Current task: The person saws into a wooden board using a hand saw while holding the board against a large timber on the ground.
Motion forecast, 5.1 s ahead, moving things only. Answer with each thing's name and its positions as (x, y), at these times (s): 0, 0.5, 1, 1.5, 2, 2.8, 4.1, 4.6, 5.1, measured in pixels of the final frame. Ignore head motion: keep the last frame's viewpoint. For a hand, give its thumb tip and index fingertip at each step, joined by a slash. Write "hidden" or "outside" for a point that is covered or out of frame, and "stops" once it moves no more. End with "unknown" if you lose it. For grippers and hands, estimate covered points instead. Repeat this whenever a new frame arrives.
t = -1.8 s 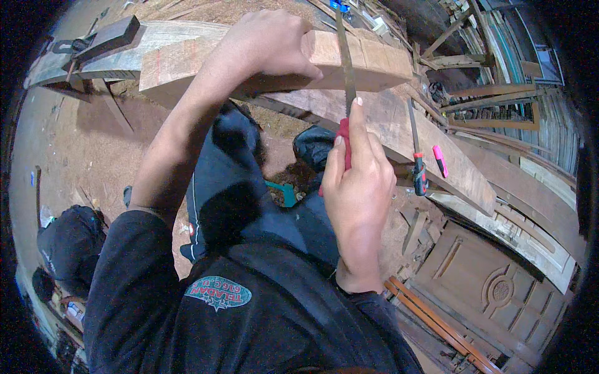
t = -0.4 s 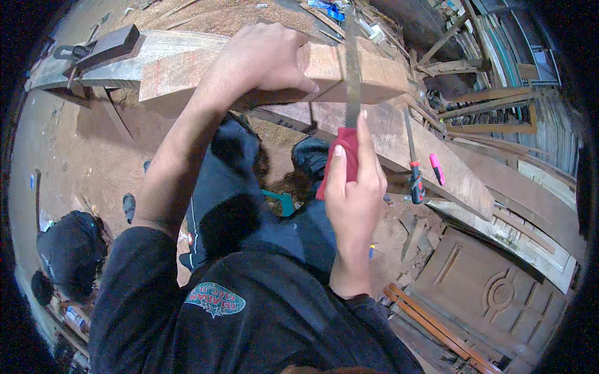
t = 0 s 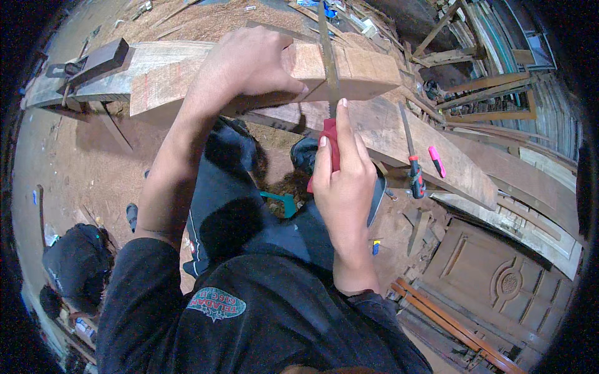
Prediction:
hand saw with red handle: (333, 101) (336, 105) (347, 102) (328, 74) (328, 73) (336, 153) (293, 188) (286, 180) (293, 177)
left hand: (297, 85)/(273, 55) (297, 82)/(276, 49) (298, 85)/(274, 55) (295, 87)/(274, 51) (296, 86)/(275, 51) (299, 79)/(271, 51) (291, 89)/(258, 53) (296, 90)/(260, 56) (297, 66)/(284, 11)
right hand: (327, 139)/(343, 98) (329, 145)/(347, 98) (335, 138)/(356, 95) (322, 108)/(343, 67) (321, 120)/(338, 74) (325, 199)/(348, 162) (292, 192)/(289, 181) (290, 194)/(290, 181) (305, 199)/(311, 185)

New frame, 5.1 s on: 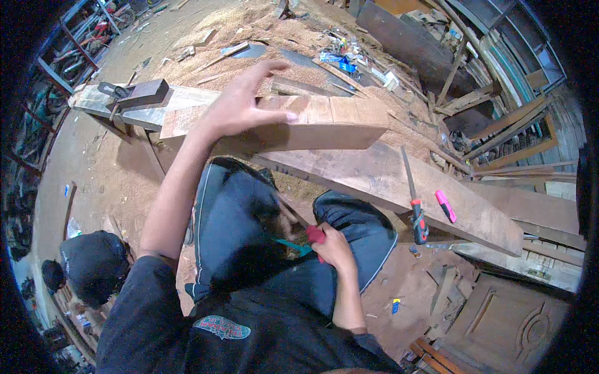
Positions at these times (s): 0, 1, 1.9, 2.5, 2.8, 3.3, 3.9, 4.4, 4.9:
hand saw with red handle: (304, 223) (354, 194) (334, 199) (330, 191) (359, 213) (335, 198) (344, 201) (361, 190) (370, 208)
left hand: (290, 115)/(281, 67) (240, 99)/(218, 111) (239, 100)/(224, 109) (234, 94)/(223, 107) (242, 105)/(224, 105) (241, 102)/(225, 107) (251, 135)/(226, 107) (263, 146)/(242, 110) (277, 142)/(256, 102)
right hand: (313, 245)/(321, 233) (348, 225)/(339, 211) (300, 247)/(310, 218) (307, 239)/(311, 217) (305, 243)/(310, 222) (305, 239)/(311, 217) (324, 237)/(332, 217) (343, 238)/(374, 204) (356, 248)/(381, 219)

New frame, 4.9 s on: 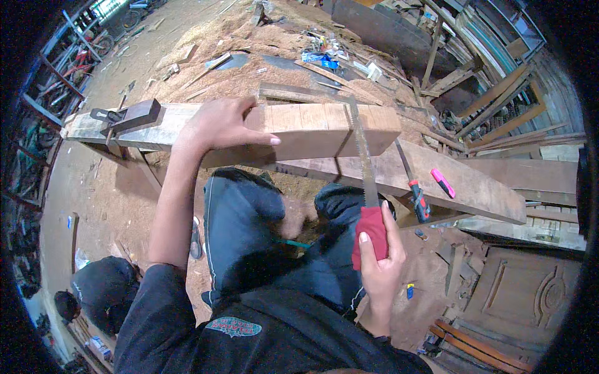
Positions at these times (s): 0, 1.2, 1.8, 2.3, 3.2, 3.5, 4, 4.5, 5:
hand saw with red handle: (371, 194) (350, 174) (350, 167) (346, 152) (346, 185) (344, 168) (355, 219) (356, 148) (346, 184)
left hand: (274, 143)/(249, 109) (318, 140)/(295, 102) (314, 144)/(292, 108) (317, 141)/(293, 106) (314, 143)/(290, 110) (315, 137)/(290, 106) (314, 140)/(290, 109) (315, 149)/(294, 112) (313, 144)/(289, 112)
right hand: (363, 234)/(383, 202) (347, 211)/(363, 175) (346, 205)/(362, 168) (343, 189)/(358, 151) (341, 221)/(355, 182) (341, 200)/(354, 162) (342, 255)/(376, 232) (353, 192)/(373, 165) (348, 230)/(364, 202)

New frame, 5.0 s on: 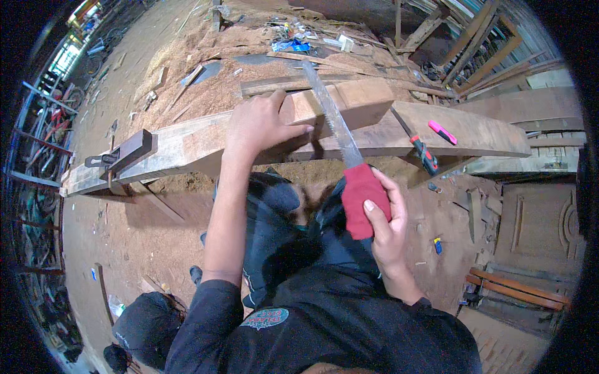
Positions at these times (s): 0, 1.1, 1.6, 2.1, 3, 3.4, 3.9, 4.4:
hand saw with red handle: (352, 157) (377, 162) (353, 170) (386, 187) (424, 158) (378, 170) (377, 184) (360, 188)
left hand: (310, 128)/(278, 105) (290, 99)/(279, 88) (338, 217)/(335, 201) (356, 215)/(354, 205) (260, 178)/(259, 172) (250, 193)/(250, 191) (186, 147)/(167, 135) (189, 135)/(166, 123)
right hand: (365, 200)/(373, 170) (382, 207)/(382, 187) (348, 214)/(350, 189) (354, 223)/(346, 190) (408, 185)/(390, 166) (361, 197)/(348, 186) (354, 212)/(348, 200) (349, 219)/(350, 207)

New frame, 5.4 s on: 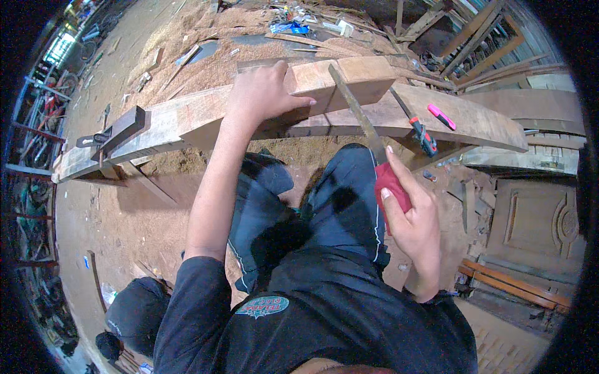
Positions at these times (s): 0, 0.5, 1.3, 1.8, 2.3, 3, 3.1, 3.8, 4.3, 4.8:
hand saw with red handle: (377, 150) (371, 150) (370, 148) (367, 148) (367, 147) (363, 149) (364, 148) (363, 141) (358, 133) (354, 123)
right hand: (389, 191)/(392, 148) (382, 196)/(383, 152) (380, 194)/(382, 150) (378, 194)/(379, 150) (375, 194)/(377, 149) (369, 193)/(371, 147) (370, 193)/(373, 145) (371, 185)/(370, 140) (366, 182)/(367, 134) (361, 169)/(361, 126)

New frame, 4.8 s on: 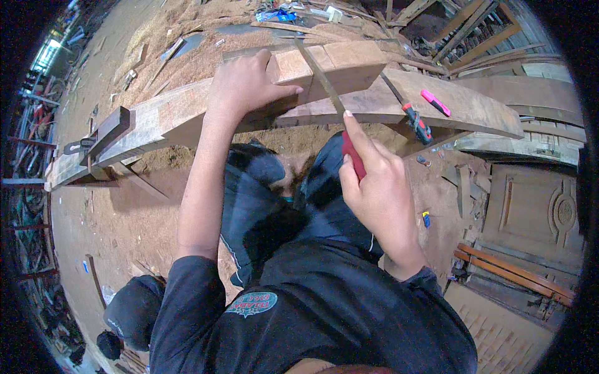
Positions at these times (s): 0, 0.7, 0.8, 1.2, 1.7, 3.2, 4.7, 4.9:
hand saw with red handle: (343, 113) (348, 128) (340, 114) (337, 114) (338, 111) (352, 134) (349, 123) (334, 98)
right hand: (352, 161)/(350, 116) (355, 177)/(355, 131) (349, 166)/(348, 120) (342, 164)/(344, 116) (348, 159)/(347, 111) (360, 181)/(357, 134) (359, 168)/(359, 122) (344, 142)/(343, 100)

